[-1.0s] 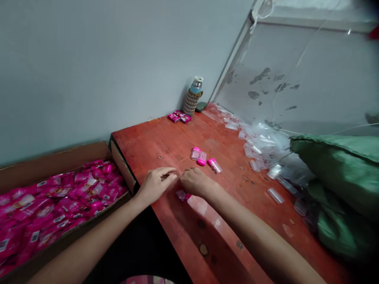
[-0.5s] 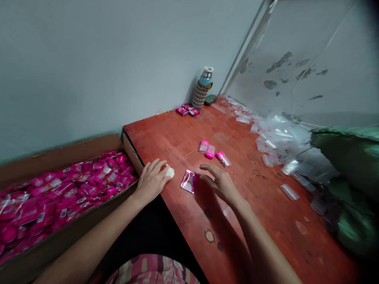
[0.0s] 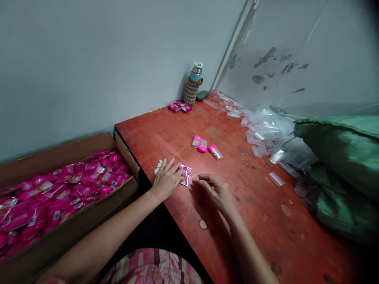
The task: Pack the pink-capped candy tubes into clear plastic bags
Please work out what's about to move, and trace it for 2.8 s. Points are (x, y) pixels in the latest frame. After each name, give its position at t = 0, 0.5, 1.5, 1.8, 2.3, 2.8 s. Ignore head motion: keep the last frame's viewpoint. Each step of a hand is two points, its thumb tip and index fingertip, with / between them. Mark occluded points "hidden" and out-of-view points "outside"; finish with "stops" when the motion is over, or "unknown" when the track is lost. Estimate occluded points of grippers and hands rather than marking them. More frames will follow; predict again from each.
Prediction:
pink printed plastic wrapper: (185, 175) (186, 175) (190, 169) (194, 173) (187, 170) (189, 166)
pink-capped candy tube: (215, 152) (215, 152) (215, 152) (215, 152) (215, 152) (199, 181)
left hand: (183, 177)/(186, 171) (185, 175)/(187, 172) (192, 179)/(196, 172) (196, 177)/(194, 186) (187, 169)/(186, 174) (188, 163)/(188, 165)
right hand: (203, 181)/(199, 179) (198, 180)/(194, 179) (195, 171)/(197, 166) (198, 173)/(199, 166) (212, 155)/(216, 157) (198, 187)/(196, 189)

